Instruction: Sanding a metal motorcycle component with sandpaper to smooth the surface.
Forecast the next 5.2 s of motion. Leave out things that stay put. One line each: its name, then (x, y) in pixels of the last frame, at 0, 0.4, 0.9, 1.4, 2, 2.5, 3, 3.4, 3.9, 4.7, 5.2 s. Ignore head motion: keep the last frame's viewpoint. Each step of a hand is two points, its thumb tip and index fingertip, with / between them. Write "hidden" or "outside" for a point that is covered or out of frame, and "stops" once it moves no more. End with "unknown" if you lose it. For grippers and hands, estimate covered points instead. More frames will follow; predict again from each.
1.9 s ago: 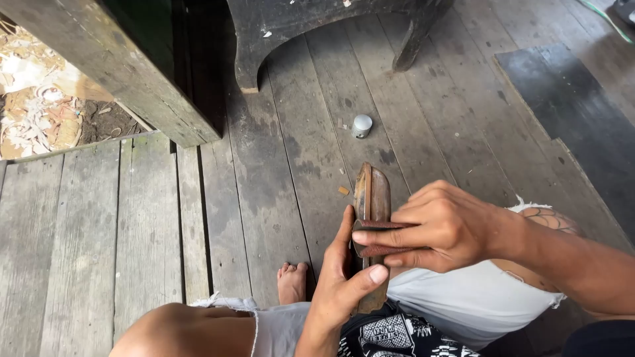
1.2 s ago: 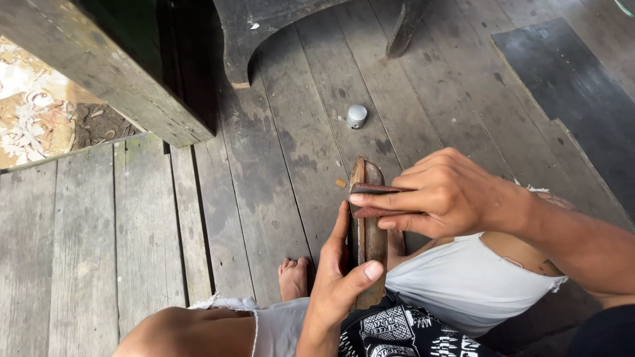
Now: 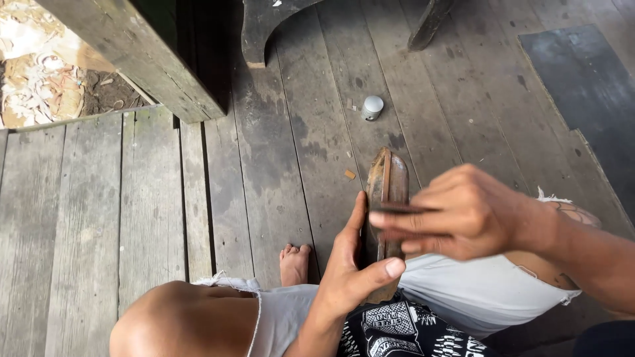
folded reddish-brown sandpaper: (397, 219) (400, 198) (397, 212) (402, 222) (396, 225) (398, 215) (402, 187) (395, 223) (403, 207) (406, 191) (397, 199)
right hand: (403, 247)/(377, 222) (407, 222)/(382, 200) (404, 236)/(381, 217) (406, 247)/(381, 225) (401, 248)/(377, 229) (400, 242)/(378, 217) (406, 213)/(386, 189) (398, 248)/(375, 224) (405, 231)/(384, 212) (407, 217)/(385, 192) (403, 230)/(380, 204)

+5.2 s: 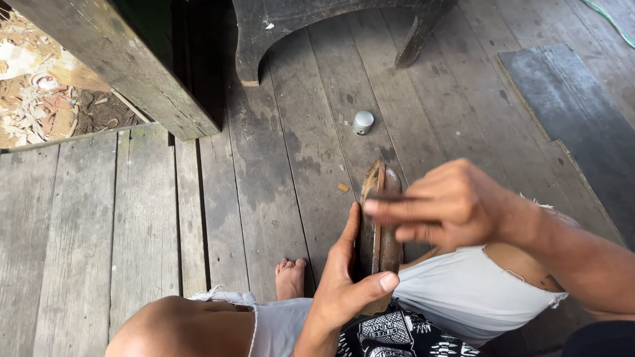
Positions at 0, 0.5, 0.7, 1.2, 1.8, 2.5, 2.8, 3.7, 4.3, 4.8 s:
folded reddish-brown sandpaper: (389, 206) (388, 234) (390, 216) (394, 200) (390, 234) (391, 206) (393, 210) (392, 238) (392, 244) (393, 248)
right hand: (395, 237)/(372, 212) (397, 264)/(369, 238) (395, 250)/(372, 217) (398, 228)/(379, 202) (398, 254)/(372, 225) (399, 234)/(374, 209) (399, 238)/(375, 210) (399, 266)/(372, 241) (400, 272)/(374, 247) (401, 277)/(374, 250)

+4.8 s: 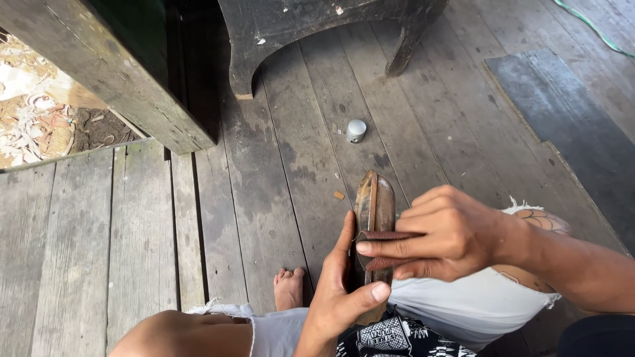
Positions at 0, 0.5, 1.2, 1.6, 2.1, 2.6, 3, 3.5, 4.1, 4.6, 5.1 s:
folded reddish-brown sandpaper: (382, 248) (383, 239) (383, 213) (376, 243) (377, 237) (380, 232) (379, 206) (381, 218) (383, 209) (382, 205) (388, 241)
right hand: (391, 276)/(364, 250) (391, 267)/(364, 243) (389, 239)/(365, 212) (386, 269)/(359, 245) (386, 262)/(360, 235) (389, 257)/(363, 231) (387, 230)/(363, 206) (388, 242)/(365, 223) (389, 234)/(366, 211) (392, 230)/(368, 207) (399, 268)/(371, 245)

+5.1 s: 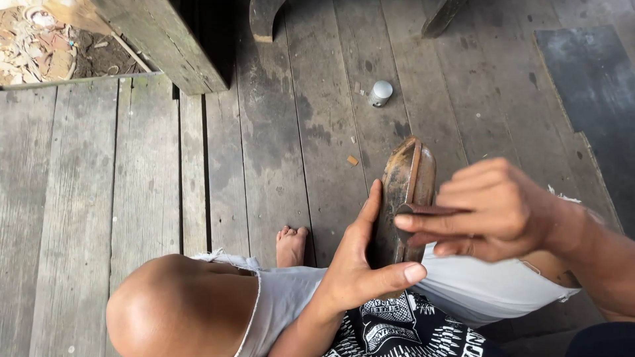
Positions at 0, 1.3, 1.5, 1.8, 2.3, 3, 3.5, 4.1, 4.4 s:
rusty metal motorcycle part: (403, 213) (396, 199) (394, 199) (397, 200) (398, 199) (401, 198) (400, 206) (395, 213) (394, 213)
folded reddish-brown sandpaper: (422, 222) (421, 218) (424, 192) (419, 217) (420, 214) (426, 222) (421, 221) (416, 222) (415, 238)
left hand: (413, 273)/(385, 183) (418, 271)/(372, 176) (423, 279)/(374, 175) (425, 276)/(372, 175) (426, 272)/(377, 176) (426, 274)/(385, 175) (424, 277)/(382, 179) (416, 276)/(380, 183) (417, 276)/(384, 182)
right hand: (430, 252)/(403, 225) (431, 250)/(401, 222) (432, 223)/(408, 194) (431, 251)/(401, 224) (434, 256)/(402, 224) (438, 257)/(405, 225) (431, 262)/(399, 230) (423, 258)/(394, 227) (423, 271)/(394, 237)

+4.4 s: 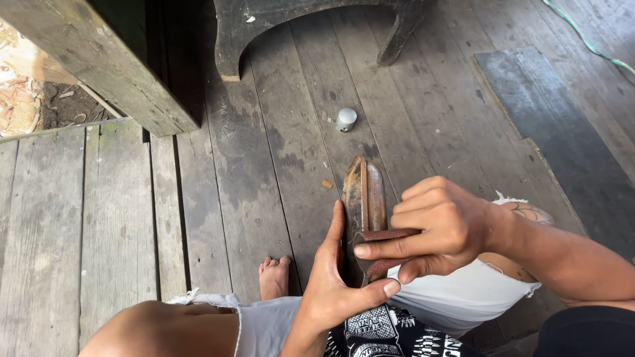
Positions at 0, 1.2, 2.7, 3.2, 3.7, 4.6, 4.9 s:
folded reddish-brown sandpaper: (382, 249) (381, 227) (378, 245) (383, 234) (383, 234) (383, 179) (381, 226)
right hand: (392, 280)/(362, 250) (391, 254)/(363, 230) (390, 277)/(360, 245) (396, 266)/(365, 237) (395, 267)/(365, 236) (392, 205)/(370, 184) (392, 259)/(363, 229)

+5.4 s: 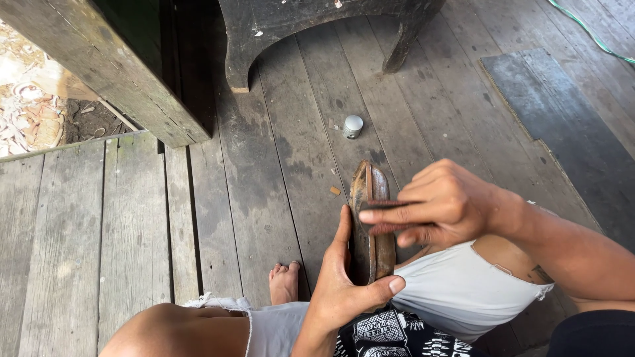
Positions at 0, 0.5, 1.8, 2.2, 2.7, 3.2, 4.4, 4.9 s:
rusty metal motorcycle part: (371, 229) (370, 230) (369, 228) (369, 228) (371, 224) (368, 222) (361, 219) (348, 225)
folded reddish-brown sandpaper: (385, 215) (386, 247) (394, 240) (400, 197) (389, 193) (396, 167) (409, 92) (407, 95)
left hand: (394, 282)/(355, 206) (394, 284)/(361, 205) (393, 283)/(363, 205) (393, 284)/(350, 208) (395, 284)/(350, 205) (394, 280)/(346, 204) (386, 285)/(342, 201) (341, 268)/(327, 196)
right hand: (396, 247)/(368, 219) (397, 274)/(368, 246) (408, 272)/(375, 244) (414, 230)/(385, 203) (396, 219)/(373, 193) (405, 192)/(381, 174) (416, 99)/(406, 93) (413, 103)/(404, 95)

